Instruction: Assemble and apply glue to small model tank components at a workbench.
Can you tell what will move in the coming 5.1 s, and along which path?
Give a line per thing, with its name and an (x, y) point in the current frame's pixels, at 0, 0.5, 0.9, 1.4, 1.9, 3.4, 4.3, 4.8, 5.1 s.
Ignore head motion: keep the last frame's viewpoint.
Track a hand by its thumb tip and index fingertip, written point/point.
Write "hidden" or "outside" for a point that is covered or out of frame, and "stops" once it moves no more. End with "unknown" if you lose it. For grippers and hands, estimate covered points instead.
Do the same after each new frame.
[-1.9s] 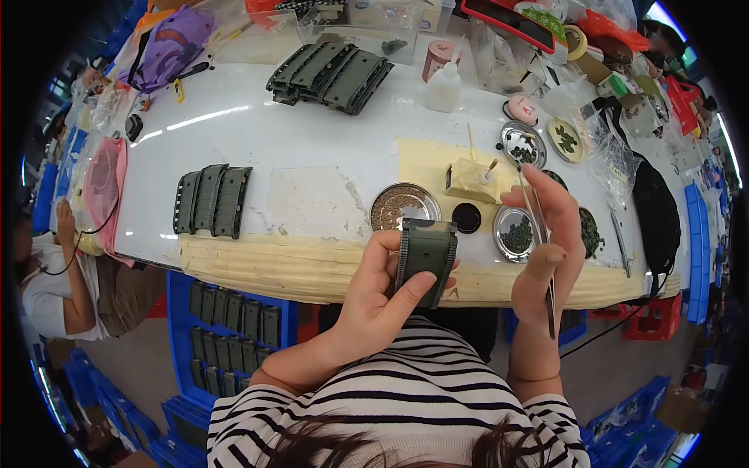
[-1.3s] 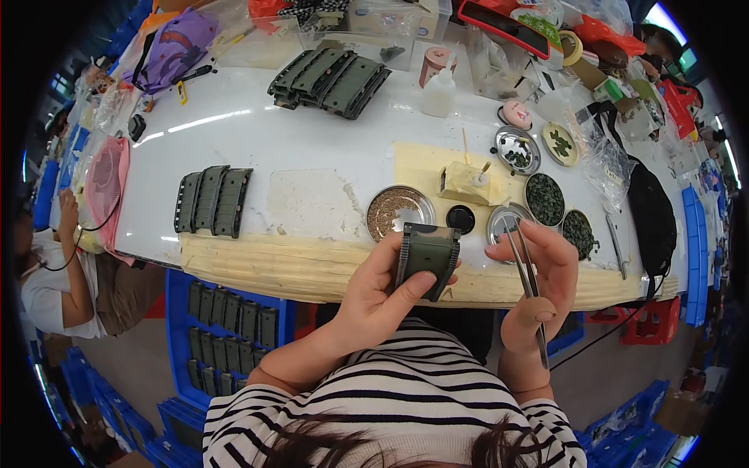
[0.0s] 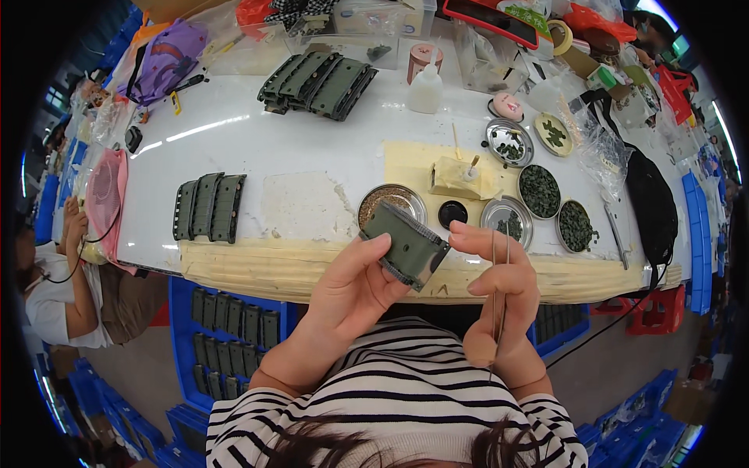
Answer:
green camouflage model tank hull: (405, 243) (391, 240) (392, 240) (393, 244) (393, 246) (416, 251) (437, 244) stops
metal tweezers: (497, 298) (496, 312) (490, 310) (489, 311) (486, 313) (504, 282) (500, 263) stops
left hand: (374, 236)/(398, 219) (366, 229)/(387, 207) (372, 228)/(391, 208) (373, 231)/(389, 214) (374, 235)/(389, 222) (380, 214)/(419, 207) (384, 235)/(431, 256) unknown
right hand: (437, 353)/(472, 277) (441, 315)/(449, 276) (436, 313)/(442, 274) (437, 308)/(439, 274) (438, 306)/(438, 278) (442, 280)/(470, 274) (443, 252)/(477, 250) stops

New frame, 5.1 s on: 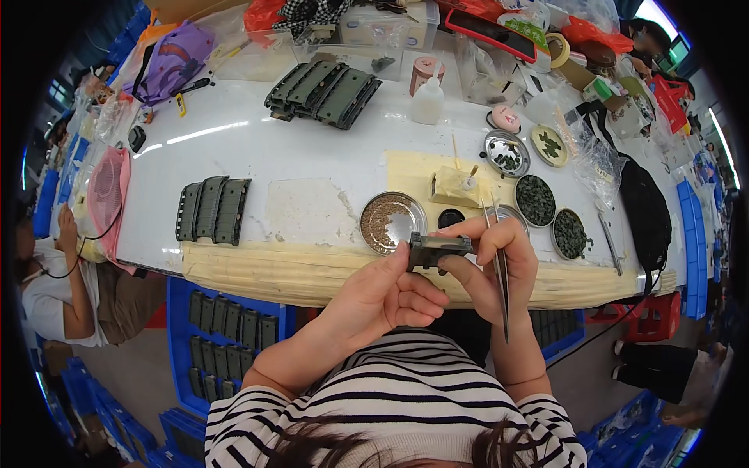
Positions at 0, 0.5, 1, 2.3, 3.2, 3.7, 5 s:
green camouflage model tank hull: (439, 252) (435, 305) (399, 268) (413, 271) (425, 277) (424, 274) (418, 269)
metal tweezers: (500, 267) (504, 297) (536, 225) (554, 278) (520, 299) (484, 313) (618, 248)
left hand: (389, 243)/(433, 261) (404, 337)/(462, 288) (384, 277)/(411, 251) (414, 286)/(411, 252) (419, 297)/(415, 274) (420, 294)/(413, 271) (421, 285)/(419, 256)
right hand: (443, 260)/(478, 257) (446, 321)/(487, 296) (544, 211)/(546, 199) (511, 239)/(515, 226) (468, 254)/(472, 248) (462, 268)/(459, 239) (610, 236)/(611, 233)

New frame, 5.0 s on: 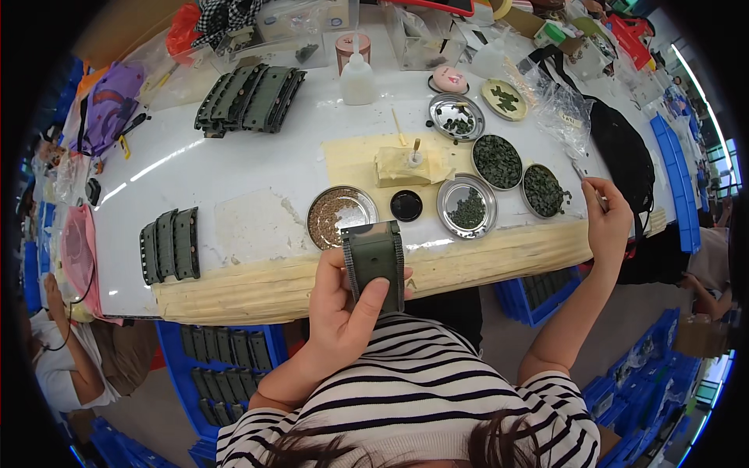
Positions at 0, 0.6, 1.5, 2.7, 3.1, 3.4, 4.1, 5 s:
green camouflage model tank hull: (374, 266) (371, 267) (393, 284) (399, 282) (400, 273) (402, 275) (387, 268) (388, 241)
metal tweezers: (598, 197) (581, 191) (444, 298) (452, 304) (452, 309) (450, 314) (509, 283) (504, 257)
tiny green plastic wheel: hidden (568, 188) (398, 246) (408, 247) (403, 258) (405, 260) hidden hidden
left hand: (381, 283)/(374, 251) (374, 280)/(366, 250) (403, 290)/(394, 253) (404, 293)/(395, 254) (403, 291)/(394, 247) (404, 294)/(397, 248) (382, 285)/(372, 257) (334, 217)/(408, 212)
right hand: (587, 185)/(588, 181) (574, 188)/(580, 193) (404, 251)/(414, 237) (411, 253)/(421, 241) (409, 264)/(416, 245) (407, 267)/(415, 246) (455, 237)/(462, 222) (444, 218)/(436, 184)

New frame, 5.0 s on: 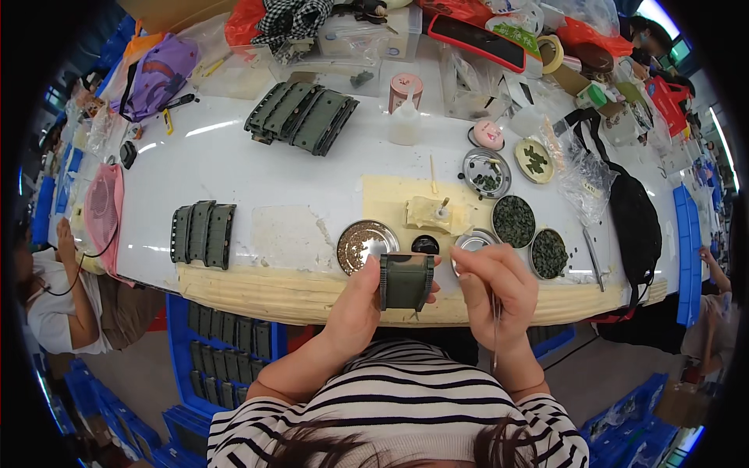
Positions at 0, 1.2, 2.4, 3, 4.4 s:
green camouflage model tank hull: (406, 281) (387, 275) (390, 281) (388, 269) (381, 252)
metal tweezers: (496, 316) (481, 250) (516, 254) (504, 281) (460, 247)
thin wooden-handled glue applicator: (445, 205) (453, 205) (463, 222) (454, 232) (447, 203)
left hand: (366, 252)/(428, 258) (365, 230)/(409, 261) (362, 233)/(425, 256) (381, 280)/(402, 240) (383, 266)/(382, 233)
right hand: (456, 273)/(456, 246) (458, 214)/(465, 203) (475, 214)/(471, 208) (462, 227)/(464, 220) (447, 215)/(453, 199)

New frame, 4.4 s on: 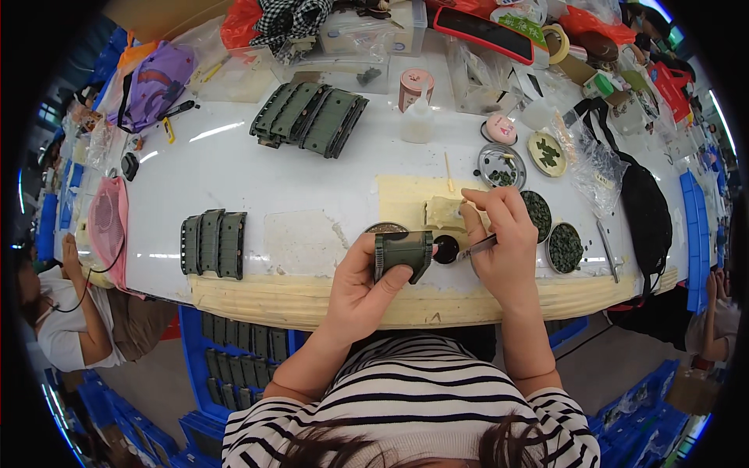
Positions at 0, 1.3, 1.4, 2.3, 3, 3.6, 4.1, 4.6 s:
green camouflage model tank hull: (403, 255) (412, 272) (411, 271) (261, 243) (252, 240) (238, 238) stops
metal tweezers: (480, 246) (498, 312) (499, 312) (501, 300) (502, 303) (499, 308) (503, 313) (487, 298)
green camouflage model tank hull: (335, 123) (335, 123) (335, 123) (335, 123) (335, 123) (335, 123) (348, 112) (371, 221)
left hand: (405, 269)/(402, 235) (370, 250)/(434, 252) (368, 247)/(431, 249) (273, 250)/(241, 231) (263, 245)/(226, 230) (347, 141)/(325, 119) (348, 137)/(347, 112) (377, 241)/(319, 168)
right hand: (466, 213)/(471, 196) (446, 283)/(460, 234) (448, 281)/(462, 233) (458, 269)/(463, 229) (462, 269)/(464, 238) (459, 280)/(462, 250) (462, 281)/(467, 253) (434, 288)/(446, 227)

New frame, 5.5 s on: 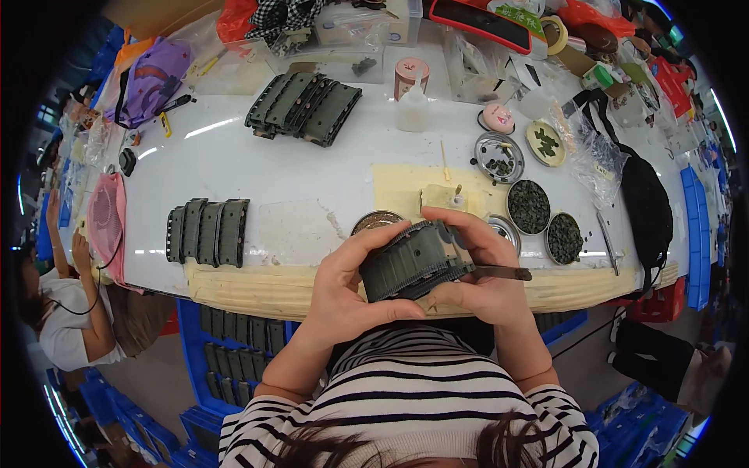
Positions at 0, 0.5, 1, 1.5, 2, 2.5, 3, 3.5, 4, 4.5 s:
metal tweezers: (491, 270) (485, 271) (478, 287) (497, 310) (470, 307) (556, 271) (523, 253) (522, 256) (521, 259) (529, 252)
green camouflage model tank hull: (414, 262) (410, 270) (416, 277) (415, 280) (410, 276) (361, 251) (377, 260) (386, 270) (398, 277) (421, 285)
left hand: (422, 315)/(403, 225) (412, 308)/(404, 236) (409, 311)/(408, 249) (382, 350)/(373, 217) (378, 325)/(383, 238) (316, 270)/(343, 214) (356, 287)/(372, 221) (384, 302)/(395, 234) (398, 305)/(410, 246) (432, 322)/(442, 250)
right hand: (423, 300)/(429, 213) (422, 302)/(431, 239) (413, 309)/(423, 240) (413, 320)/(443, 244) (395, 321)/(431, 242) (588, 256)/(518, 250) (492, 255)/(494, 245) (492, 256)/(494, 248) (492, 258)/(492, 249) (488, 242)/(479, 240)

